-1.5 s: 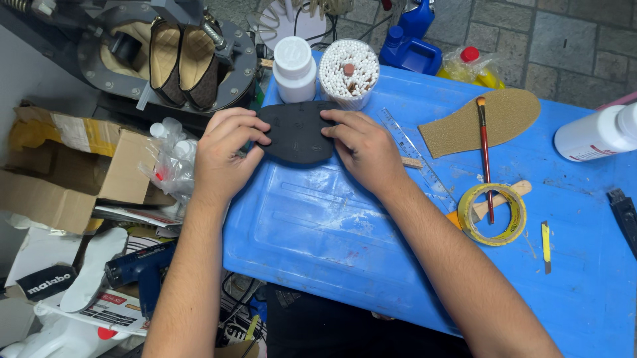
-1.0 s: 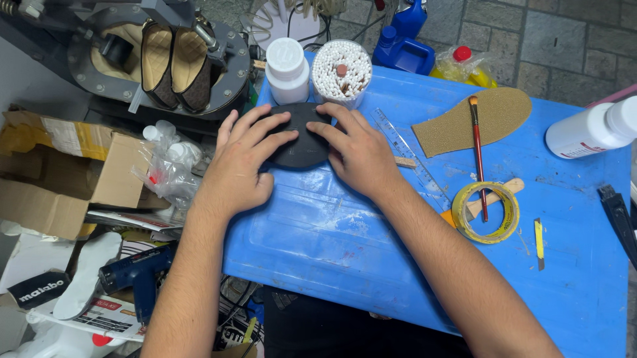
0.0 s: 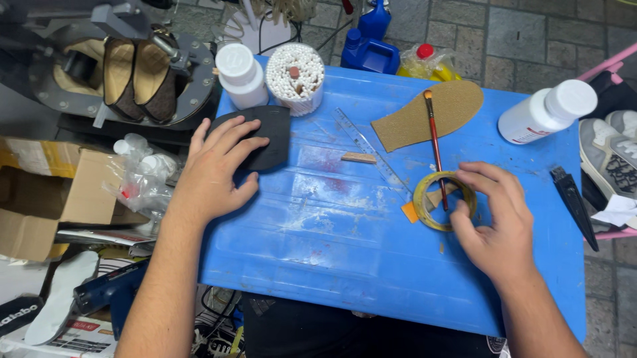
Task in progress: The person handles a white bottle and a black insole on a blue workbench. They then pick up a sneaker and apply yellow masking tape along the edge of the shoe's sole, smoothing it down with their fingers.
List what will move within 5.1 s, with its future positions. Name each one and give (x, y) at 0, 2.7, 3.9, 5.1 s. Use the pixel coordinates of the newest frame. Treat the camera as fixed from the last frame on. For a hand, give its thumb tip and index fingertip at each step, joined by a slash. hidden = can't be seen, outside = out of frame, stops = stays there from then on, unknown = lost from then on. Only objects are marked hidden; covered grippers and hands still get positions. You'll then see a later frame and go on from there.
black rubber sole piece: (254, 137) (237, 141) (236, 154) (231, 152)
grey and white sneaker: (609, 159) (502, 289) (354, 285) (354, 285)
roll of yellow masking tape: (444, 200) hidden (445, 234) (445, 234)
round tub of cotton swabs: (296, 78) (296, 78) (296, 78) (276, 83)
left hand: (254, 179)/(265, 143) (190, 142)/(171, 125) (220, 146)/(216, 144) (230, 140)/(220, 134)
right hand: (461, 203)/(464, 175) outside/(556, 351) (397, 234)/(398, 208) (284, 119)/(300, 66)

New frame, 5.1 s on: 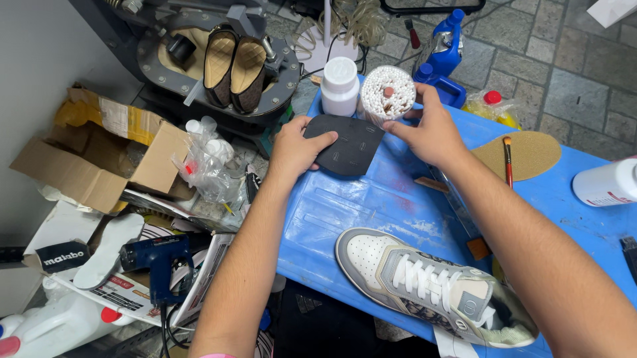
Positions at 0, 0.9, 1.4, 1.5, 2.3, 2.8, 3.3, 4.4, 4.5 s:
grey and white sneaker: (434, 288) (434, 288) (434, 288) (434, 288) (464, 265) (467, 265) (484, 279) (464, 269) (469, 272)
white paper tag: (455, 344) (455, 344) (455, 344) (455, 344) (459, 349) (475, 334) (523, 357) hidden hidden
left hand: (336, 136)/(323, 128) (330, 105)/(320, 73) (281, 127)/(273, 103) (323, 194)/(321, 170) (463, 250)/(437, 180) (487, 354)/(516, 347) (512, 348)/(537, 344) (494, 346)/(504, 315) (501, 350)/(508, 318)
right hand: (386, 128)/(411, 86) (401, 145)/(415, 91) (523, 292)/(513, 245) (515, 343)/(506, 296) (484, 346)/(483, 347) (514, 334)/(531, 334) (511, 341)/(547, 303) (533, 341)/(543, 308) (560, 333)/(567, 299)

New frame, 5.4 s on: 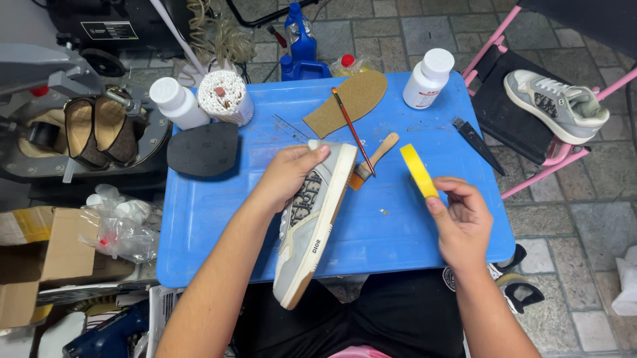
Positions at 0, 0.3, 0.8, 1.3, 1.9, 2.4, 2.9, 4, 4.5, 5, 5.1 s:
grey and white sneaker: (314, 221) (314, 221) (318, 194) (324, 183) stops
roll of yellow masking tape: (419, 172) (429, 184) (401, 209) (413, 175) (407, 244) (409, 212) (409, 213) (421, 227) (424, 223) (415, 234) (414, 229)
left hand: (324, 150)/(331, 160) (332, 154)/(313, 165) (375, 225)/(363, 181) (394, 301)/(418, 291) (389, 248)/(415, 231) (381, 216)/(381, 203) (381, 227)/(380, 215) (391, 235)/(392, 219) (388, 234)/(386, 226) (388, 244)/(387, 229) (382, 239)/(390, 210)
right hand: (427, 201)/(437, 185) (456, 201)/(463, 181) (453, 217)/(446, 182) (419, 214)/(443, 182) (433, 220)/(434, 197) (413, 189)/(424, 169) (408, 192)/(421, 171) (419, 204)/(436, 184) (415, 202)/(430, 183) (412, 199)/(418, 187) (419, 192)/(422, 183)

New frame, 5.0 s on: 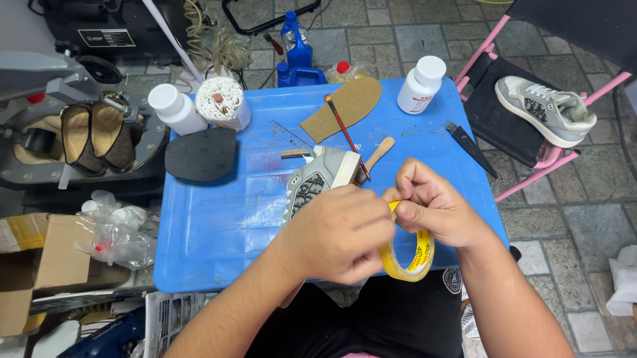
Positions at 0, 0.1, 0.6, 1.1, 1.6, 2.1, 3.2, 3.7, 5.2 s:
roll of yellow masking tape: (407, 241) (408, 235) (407, 197) (355, 207) (366, 210) (367, 209) (387, 187) stops
small yellow craft blade: hidden hidden hidden (420, 178) (426, 193) (407, 198) (394, 186) stops
left hand: (381, 252)/(379, 236) (374, 247)/(381, 218) (386, 193)/(387, 182) (378, 172)/(367, 167) (370, 185)/(366, 176) (371, 194)/(365, 183) (385, 182)/(374, 176) (386, 183)/(375, 178) (383, 179)/(372, 175)
right hand: (404, 205)/(410, 193) (411, 199)/(414, 189) (418, 168)/(420, 156) (439, 185)/(411, 175) (434, 191)/(432, 183) (416, 206)/(417, 190) (399, 189)/(401, 192) stops

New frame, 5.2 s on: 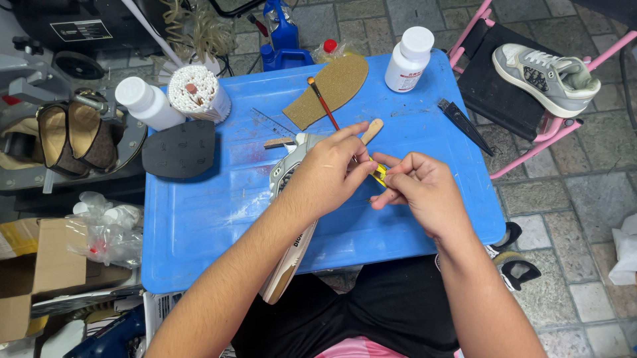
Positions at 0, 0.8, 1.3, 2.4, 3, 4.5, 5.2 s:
grey and white sneaker: (297, 214) (297, 214) (297, 214) (297, 214) (295, 213) (306, 197) (300, 189)
roll of yellow masking tape: (378, 174) (389, 170) (394, 168) (386, 175) (427, 162) (380, 158) (374, 166)
small yellow craft blade: (383, 174) (424, 177) (433, 174) (422, 168) stops
small scrap of yellow tape: hidden (280, 119) (295, 109) (290, 105) stops
left hand: (370, 167)/(359, 164) (275, 116)/(273, 123) (289, 108)/(268, 98) (366, 183)/(377, 158) (299, 180)/(348, 176) (332, 218)/(311, 167) (340, 181)/(338, 169)
right hand: (390, 174)/(392, 179) (420, 163)/(412, 167) (428, 159)/(418, 165) (408, 192)/(422, 149) (441, 173)/(427, 156) (420, 168)/(403, 164) (371, 203)/(397, 185)

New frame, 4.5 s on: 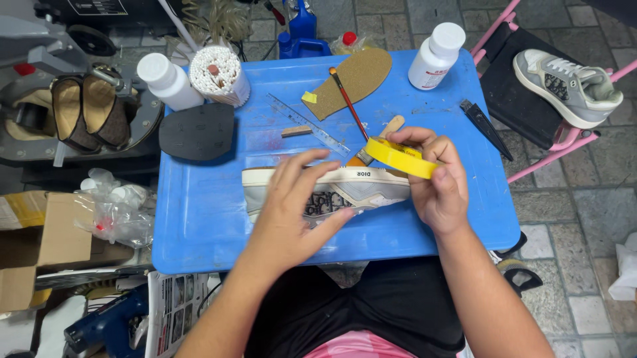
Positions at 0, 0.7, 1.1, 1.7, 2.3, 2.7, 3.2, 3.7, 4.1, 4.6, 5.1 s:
roll of yellow masking tape: (401, 158) (395, 166) (396, 171) (399, 171) (415, 201) (407, 215) (404, 211) stops
left hand: (349, 216)/(332, 162) (360, 178)/(360, 166) (354, 176)/(348, 172) (331, 168)/(326, 169) (346, 192)/(340, 189) (350, 211)/(344, 203) stops
right hand: (443, 170)/(423, 165) (390, 203)/(416, 187) (377, 208)/(419, 199) (396, 196)/(407, 179) (402, 214)/(396, 186) (391, 216)/(401, 208) (384, 207)/(406, 208) (381, 207)/(403, 203) stops

